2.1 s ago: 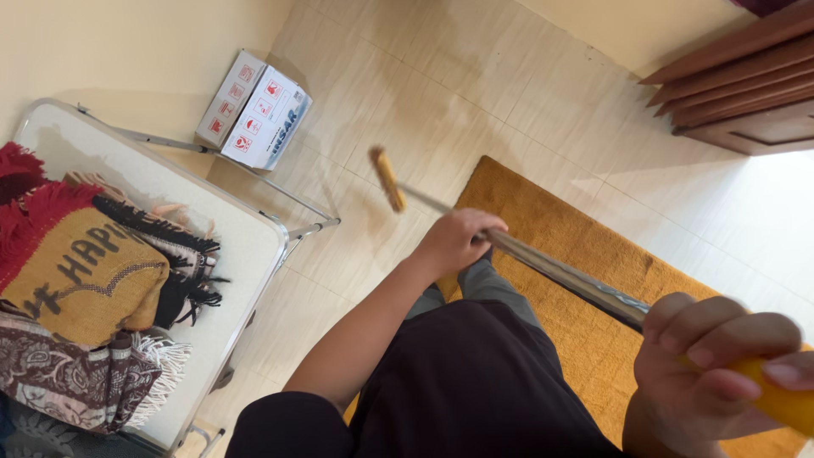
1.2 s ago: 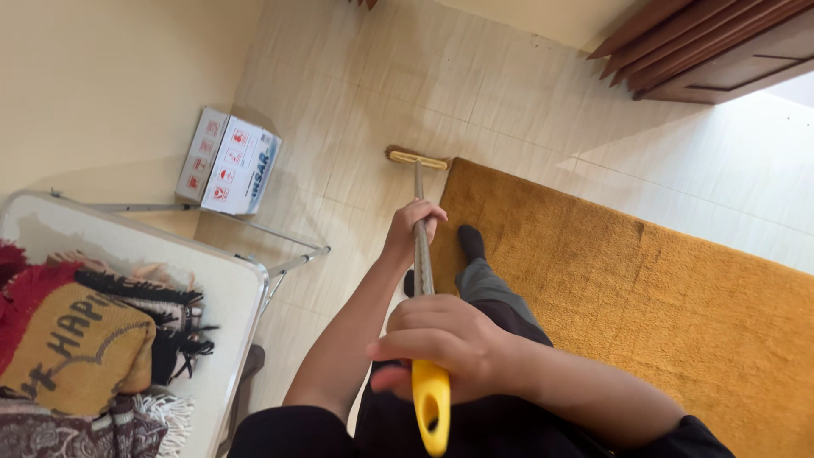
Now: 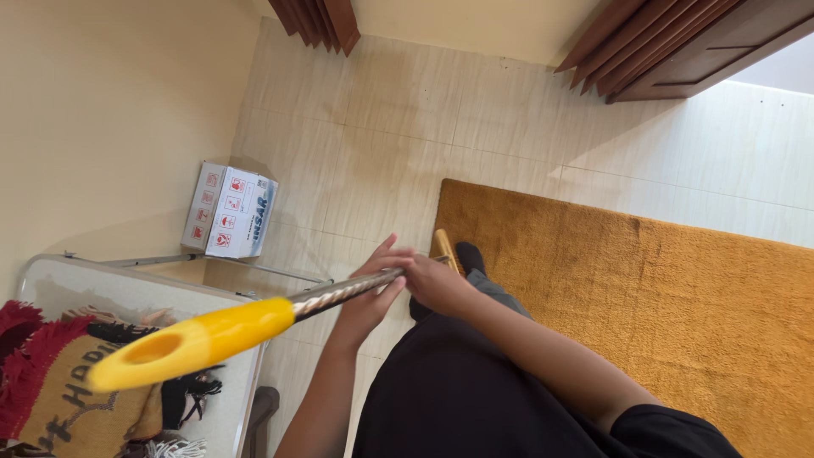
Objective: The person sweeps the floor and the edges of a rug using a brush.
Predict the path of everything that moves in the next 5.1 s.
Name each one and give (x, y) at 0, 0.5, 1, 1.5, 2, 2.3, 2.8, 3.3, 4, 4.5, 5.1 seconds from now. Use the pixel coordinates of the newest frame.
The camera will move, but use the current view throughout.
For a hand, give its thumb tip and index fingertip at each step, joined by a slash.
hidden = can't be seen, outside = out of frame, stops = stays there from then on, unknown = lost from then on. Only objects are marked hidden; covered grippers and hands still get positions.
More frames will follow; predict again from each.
long brush with metal pole and yellow grip: (394, 272) (489, 237) (545, 225) (483, 226) (539, 359) (526, 383) outside outside outside outside outside
left hand: (400, 282)/(412, 266) (401, 316)/(404, 309) (575, 272)/(558, 280) (565, 329)/(551, 336) outside outside outside outside outside outside outside
right hand: (405, 281)/(404, 273) (488, 238)/(486, 231) (536, 227)/(532, 219) (458, 220)/(460, 218) (518, 336)/(512, 327) (502, 354)/(498, 343) outside/(496, 446) outside outside outside outside

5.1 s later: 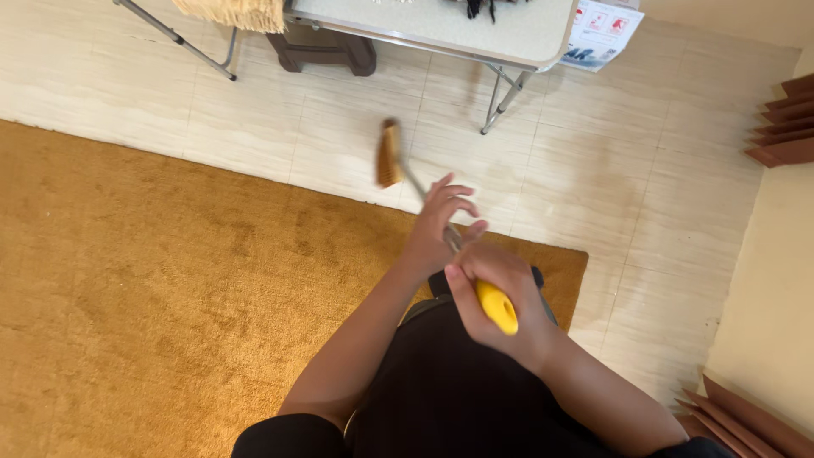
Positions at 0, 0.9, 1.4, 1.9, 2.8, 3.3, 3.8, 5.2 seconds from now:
long brush with metal pole and yellow grip: (449, 234) (385, 198) (462, 226) (416, 224) (635, 276) (741, 321) (809, 312) (789, 44)
left hand: (489, 226)/(473, 216) (386, 203)/(395, 193) (479, 225)/(487, 217) (416, 225)/(422, 224) (621, 276)/(623, 269) (719, 311)/(693, 314) (780, 309)/(760, 309) (756, 92)/(714, 105)
right hand: (454, 270)/(470, 284) (450, 238)/(449, 241) (478, 283)/(492, 309) (478, 267)/(471, 269) (722, 388)/(760, 392) outside outside outside

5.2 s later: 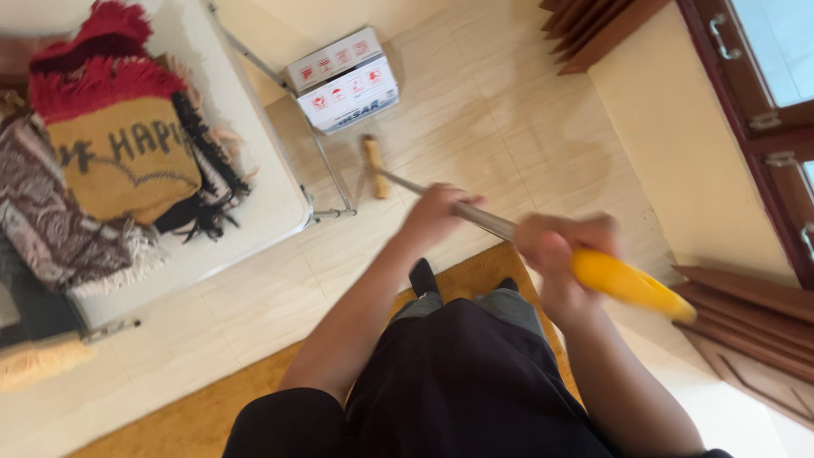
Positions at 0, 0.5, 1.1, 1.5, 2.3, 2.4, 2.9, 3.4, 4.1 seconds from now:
long brush with metal pole and yellow grip: (460, 209) (460, 219) (578, 355) (633, 356) (636, 365) (632, 363) (652, 393) (676, 336) (594, 254)
left hand: (485, 203)/(466, 220) (486, 221)/(461, 225) (551, 356)/(536, 344) (598, 340)/(582, 331) (688, 386)/(663, 390) (696, 392)/(679, 391) outside outside (719, 326)/(708, 303)
right hand: (552, 239)/(563, 236) (490, 260)/(494, 270) outside outside (626, 373)/(667, 364) (618, 368)/(622, 359) (584, 364)/(584, 354) (589, 299)/(591, 295) (525, 250)/(526, 242)

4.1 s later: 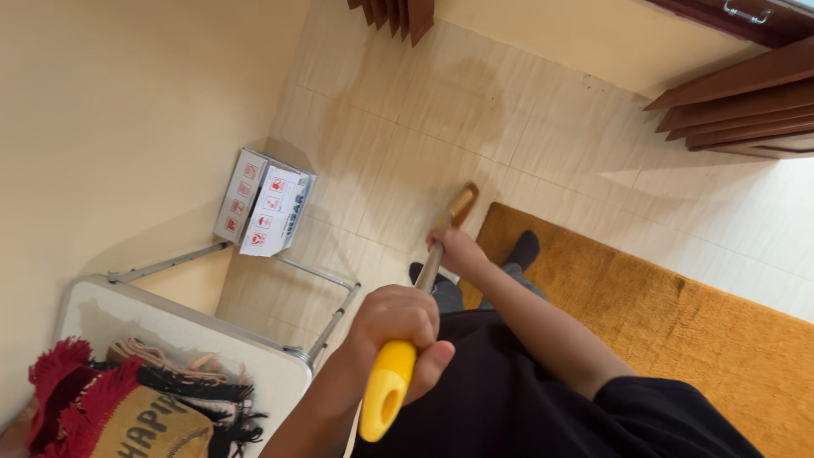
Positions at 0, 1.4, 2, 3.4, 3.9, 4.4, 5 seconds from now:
long brush with metal pole and yellow grip: (435, 253) (411, 197) (513, 208) (409, 183) (432, 179) (424, 136) (393, 183)
left hand: (448, 345)/(408, 349) (408, 305)/(378, 295) (448, 254)/(431, 253) (354, 205)/(344, 181) (352, 115)/(346, 120) (296, 123)/(309, 119) (368, 199)/(336, 193)
right hand: (436, 250)/(430, 243) (415, 194)/(411, 188) (494, 225)/(500, 218) (398, 195)/(404, 187) (419, 200)/(426, 190) (414, 158)/(417, 148) (387, 210)/(385, 191)

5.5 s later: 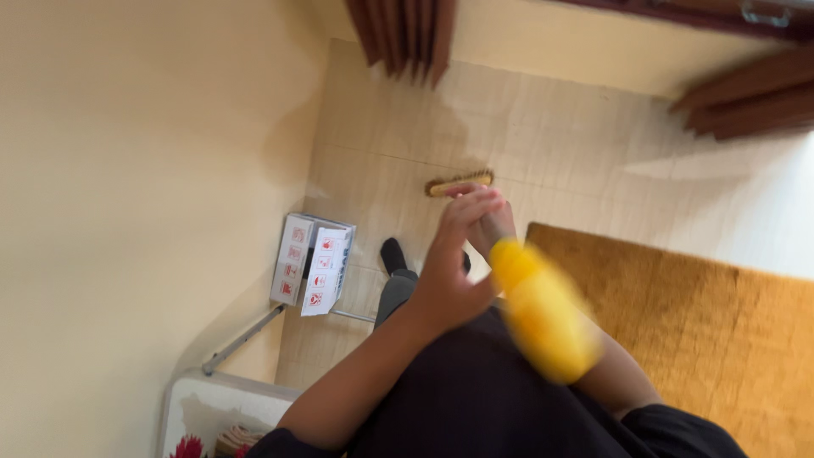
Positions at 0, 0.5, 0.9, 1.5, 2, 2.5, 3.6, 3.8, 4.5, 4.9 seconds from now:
long brush with metal pole and yellow grip: (490, 224) (431, 178) (355, 148) (321, 142) (287, 172) (280, 159) (292, 173) (307, 154) (418, 150) (496, 168)
left hand: (518, 265)/(494, 212) (453, 181)/(437, 180) (394, 159)/(387, 165) (367, 149)/(373, 134) (332, 189)/(331, 175) (327, 159)/(325, 149) (327, 158)/(335, 165) (345, 138)/(343, 148) (425, 153)/(428, 147) (504, 169)/(490, 175)
right hand: (461, 212)/(449, 197) (475, 201)/(480, 108) (379, 80)/(379, 57) (285, 173)/(276, 146) (333, 111)/(332, 104) (226, 220)/(206, 197) (241, 238)/(222, 212) (249, 274)/(222, 258) (515, 216)/(549, 202) (588, 220)/(596, 218)

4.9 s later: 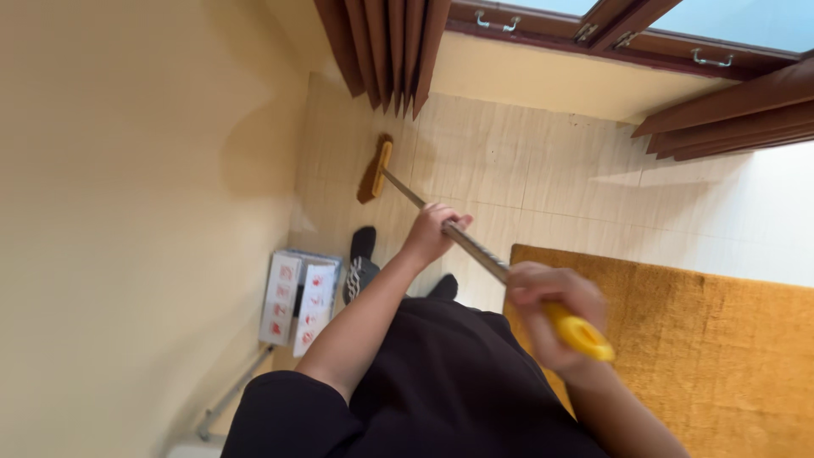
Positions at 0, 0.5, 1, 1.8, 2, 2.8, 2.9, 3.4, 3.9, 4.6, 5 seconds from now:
long brush with metal pole and yellow grip: (452, 229) (370, 172) (361, 174) (316, 161) (326, 155) (382, 218) (363, 212) (370, 207) (342, 176) (365, 188) (445, 257)
left hand: (468, 220)/(456, 225) (396, 176)/(387, 178) (399, 176)/(385, 180) (349, 162)/(333, 167) (356, 154)/(340, 157) (400, 239)/(388, 224) (384, 228)/(372, 216) (405, 218)/(390, 221) (372, 193)/(353, 192) (385, 190)/(369, 190) (459, 263)/(442, 253)
right hand: (525, 294)/(528, 297) (443, 227)/(459, 225) (323, 231)/(325, 242) (333, 218)/(342, 232) (321, 191)/(328, 206) (442, 326)/(448, 330) (438, 305)/(442, 306) (331, 236)/(342, 267) (387, 223)/(388, 242) (378, 238)/(372, 243) (429, 343)/(425, 343)

